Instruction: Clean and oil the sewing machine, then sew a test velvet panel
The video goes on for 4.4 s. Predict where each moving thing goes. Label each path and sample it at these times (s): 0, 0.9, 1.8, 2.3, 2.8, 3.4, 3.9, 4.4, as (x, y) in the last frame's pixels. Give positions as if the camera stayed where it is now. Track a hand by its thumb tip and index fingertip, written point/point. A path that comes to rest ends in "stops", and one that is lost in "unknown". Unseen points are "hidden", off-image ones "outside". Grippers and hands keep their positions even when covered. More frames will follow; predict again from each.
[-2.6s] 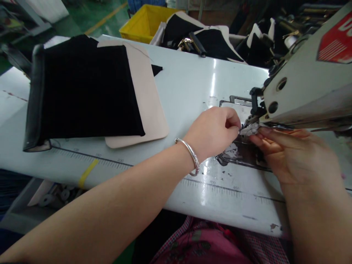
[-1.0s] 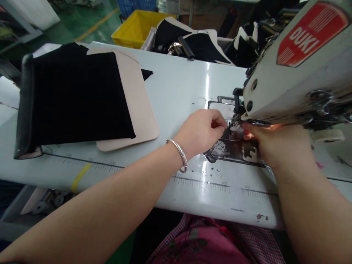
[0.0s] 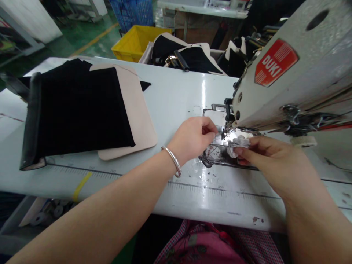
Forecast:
crumpled white cleaning tissue: hidden (214, 129) (207, 126) (181, 149) (109, 206) hidden hidden hidden
left hand: (212, 135)/(218, 135) (221, 136)/(214, 136) (215, 129)/(206, 134) (194, 159)/(186, 155) (119, 205)/(120, 203) (141, 242)/(152, 237) (251, 177)/(249, 176) (244, 169)/(243, 172)

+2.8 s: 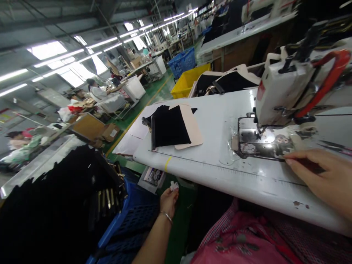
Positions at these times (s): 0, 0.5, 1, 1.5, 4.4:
left hand: (179, 187)/(179, 187) (196, 204)/(203, 203) (286, 166)/(289, 167) (279, 160)/(280, 163) (257, 130)/(260, 131)
right hand: (291, 164)/(288, 160) (256, 145)/(250, 138) (296, 175)/(292, 185) (269, 128)/(267, 139) unknown

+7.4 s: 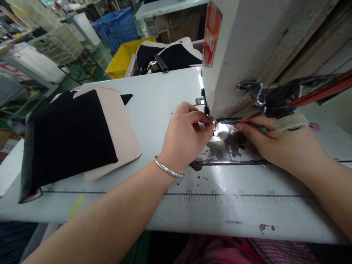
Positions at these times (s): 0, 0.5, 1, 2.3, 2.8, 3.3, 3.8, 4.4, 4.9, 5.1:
long metal tweezers: (256, 127) (256, 126) (259, 124) hidden (223, 161) (224, 161) (224, 160) (226, 161) (233, 148) (229, 148)

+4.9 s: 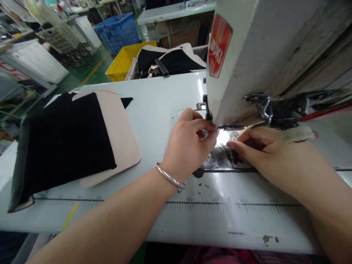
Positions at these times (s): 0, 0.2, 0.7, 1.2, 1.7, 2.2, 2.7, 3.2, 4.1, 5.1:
left hand: (215, 133)/(218, 135) (215, 132)/(217, 135) (214, 133)/(215, 134) (215, 131)/(215, 135) (213, 132)/(214, 134) (213, 132)/(213, 135) (215, 131)/(212, 136) (214, 130)/(210, 137) (225, 154)/(229, 152) (210, 132)/(214, 140)
right hand: (230, 142)/(239, 149) (226, 144)/(236, 141) (227, 143)/(233, 143) (226, 141)/(232, 145) (225, 141)/(232, 147) (226, 142)/(232, 146) (228, 139)/(231, 143) (223, 131)/(225, 133) (232, 148)/(231, 153) unknown

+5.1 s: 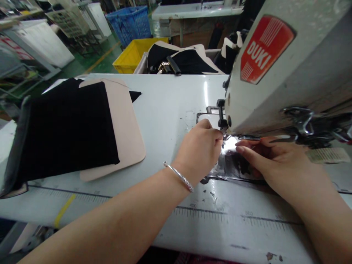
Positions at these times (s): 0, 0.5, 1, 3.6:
left hand: (220, 138)/(223, 146) (221, 137)/(223, 146) (221, 140)/(224, 144) (214, 146)/(220, 151)

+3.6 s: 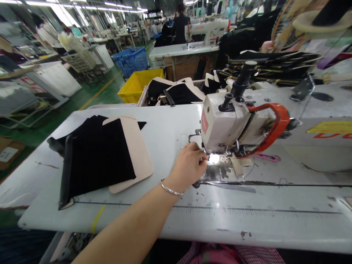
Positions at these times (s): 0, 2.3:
left hand: (202, 160)/(207, 163) (221, 187)/(223, 190)

